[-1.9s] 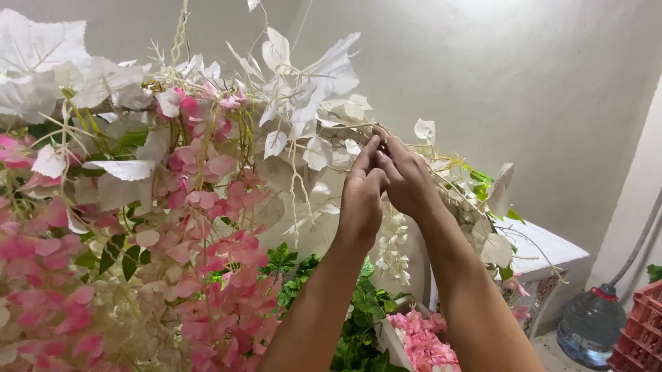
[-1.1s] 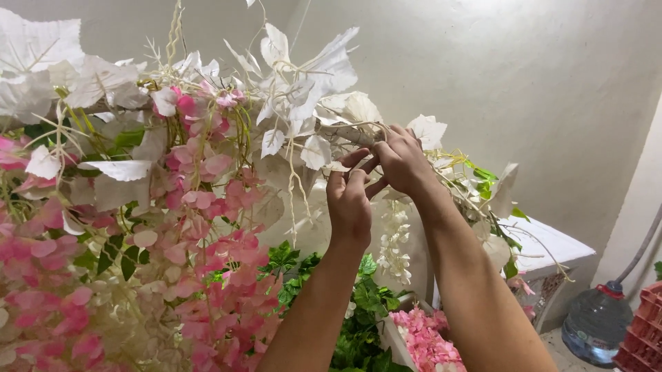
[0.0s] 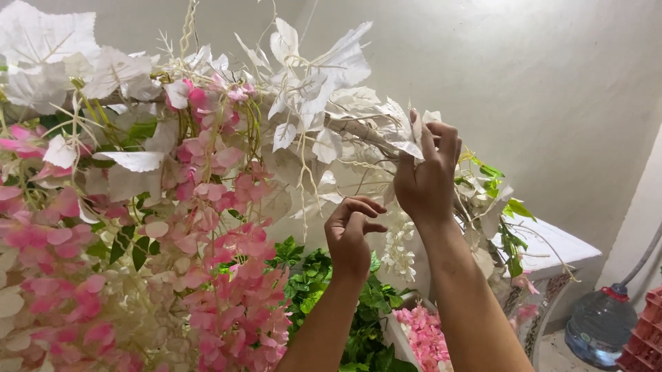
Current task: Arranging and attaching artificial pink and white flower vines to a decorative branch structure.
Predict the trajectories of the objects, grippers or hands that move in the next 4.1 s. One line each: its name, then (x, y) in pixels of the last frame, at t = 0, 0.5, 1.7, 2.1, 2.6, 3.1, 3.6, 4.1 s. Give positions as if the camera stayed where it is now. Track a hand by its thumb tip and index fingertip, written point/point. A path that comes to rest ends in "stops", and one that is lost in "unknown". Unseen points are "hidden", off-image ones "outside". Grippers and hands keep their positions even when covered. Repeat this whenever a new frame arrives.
white leaf vine: (412, 143) (444, 142) (432, 144) (417, 140) (405, 138) (421, 135) (398, 124) (397, 124)
left hand: (365, 218)/(376, 219) (384, 196)/(394, 184) (412, 155)/(419, 143) (398, 153)/(391, 150) (396, 142)/(394, 138) (373, 148)/(388, 140) (380, 147)/(382, 137) (376, 153)/(380, 139)
right hand: (407, 155)/(412, 117) (437, 127)/(440, 130) (438, 153)/(445, 143) (410, 146)/(410, 143) (401, 155)/(404, 137) (405, 144)/(407, 140) (387, 136)/(389, 133) (379, 141)/(393, 142)

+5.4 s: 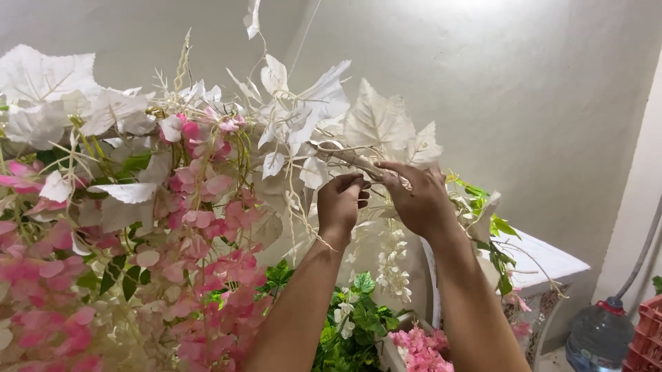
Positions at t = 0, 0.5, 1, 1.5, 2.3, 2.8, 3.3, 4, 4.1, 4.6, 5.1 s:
white leaf vine: (391, 155) (389, 150) (390, 150) (396, 152) (405, 161) (404, 158) (397, 159) (402, 170) stops
left hand: (362, 180)/(361, 175) (374, 182)/(379, 176) (380, 171)/(382, 148) (367, 180)/(371, 168) (387, 189)/(372, 158) (380, 181)/(376, 163) (388, 217)/(405, 190) (367, 274)/(352, 258) (367, 280)/(344, 265) (392, 258)/(393, 256) (393, 278)/(373, 272)
right hand: (389, 177)/(380, 169) (381, 156)/(388, 147) (381, 159)/(395, 142) (387, 177)/(389, 161) (390, 188)/(380, 165) (389, 183)/(383, 168) (401, 190)/(385, 164) (406, 267)/(400, 258) (403, 276)/(405, 264) (409, 261)/(401, 258) (408, 270)/(406, 272)

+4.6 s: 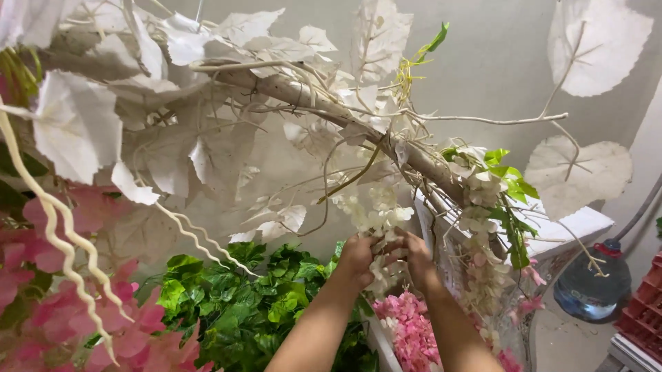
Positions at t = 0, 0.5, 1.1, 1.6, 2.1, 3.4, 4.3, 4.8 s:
left hand: (379, 233)/(380, 229) (381, 254)/(357, 246) (375, 234)/(355, 214) (363, 228)/(357, 225) (365, 233)/(358, 230) (356, 260)/(340, 253) outside/(443, 350) outside
right hand: (400, 236)/(390, 230) (399, 245)/(396, 246) (381, 234)/(392, 213) (368, 235)/(367, 233) (357, 233)/(363, 238) (395, 268)/(412, 249) outside/(463, 352) outside

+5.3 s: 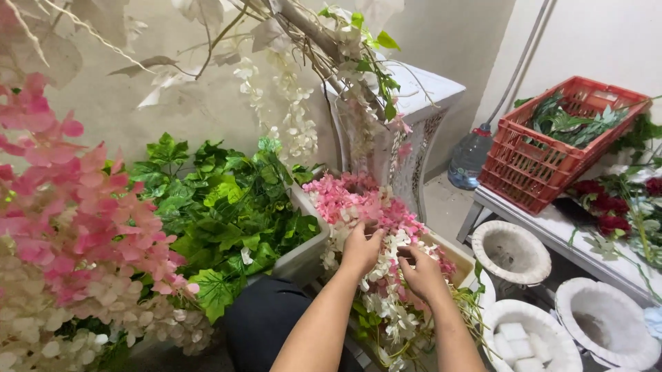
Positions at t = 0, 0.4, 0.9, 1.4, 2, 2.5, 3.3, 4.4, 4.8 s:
pink flower vine with long stem: (383, 229) (383, 229) (383, 229) (394, 226) (396, 228) (400, 224) (396, 229) (403, 223) (419, 237)
left hand: (383, 232)/(377, 222) (394, 257)/(392, 246) (408, 268)/(408, 257) (414, 267)/(413, 256) (400, 256)/(397, 242) (397, 262)/(383, 247) (404, 232)/(407, 228) (406, 245)/(413, 231) (382, 257)/(380, 251)
right hand: (401, 261)/(398, 250) (407, 277)/(402, 270) (422, 273)/(429, 269) (428, 264)/(430, 264) (460, 237)/(441, 238) (488, 211)/(454, 224) (398, 253)/(397, 237) (414, 224)/(404, 224) (459, 207)/(447, 204)

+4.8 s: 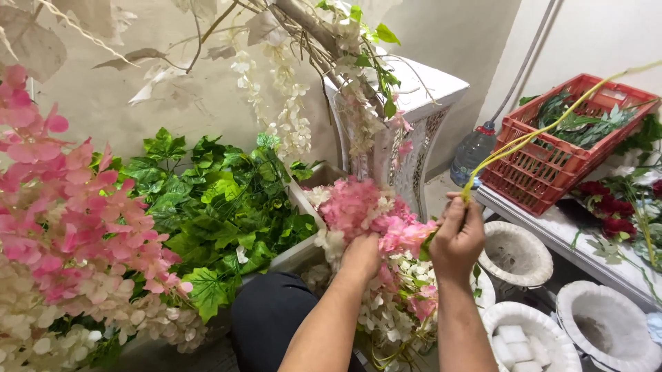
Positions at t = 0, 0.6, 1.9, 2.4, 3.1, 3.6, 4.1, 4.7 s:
pink flower vine with long stem: (414, 234) (408, 236) (451, 219) (425, 217) (432, 228) (416, 225) (443, 215) (454, 219)
left hand: (380, 252)/(378, 245) (417, 261)/(407, 232) (399, 284)/(391, 270) (396, 272)/(396, 268) (393, 285)/(382, 278) (413, 275)/(409, 281) (380, 289)/(376, 277) (376, 294)/(376, 282)
right hand: (459, 203)/(446, 199) (459, 199)/(447, 190) (452, 213)/(443, 225) (392, 219)/(399, 216) (453, 204)/(442, 214) (408, 209)/(409, 217) (450, 191)/(446, 202) (443, 207)/(446, 207)

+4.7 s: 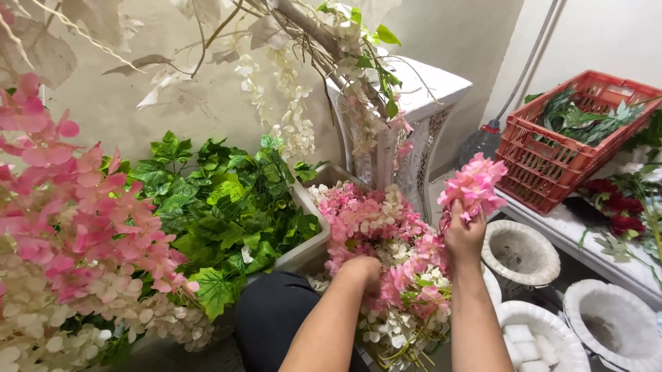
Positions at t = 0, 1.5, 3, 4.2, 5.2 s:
pink flower vine with long stem: (453, 219) (421, 235) (314, 161) (206, 269) (162, 361)
left hand: (377, 296)/(377, 284) (408, 281)/(412, 271) (296, 211)/(311, 198) (226, 322)/(229, 324) (174, 342)/(197, 319)
right hand: (441, 208)/(445, 207) (427, 223)/(431, 217) (307, 149)/(330, 114) (196, 312)/(202, 311) outside/(199, 361)

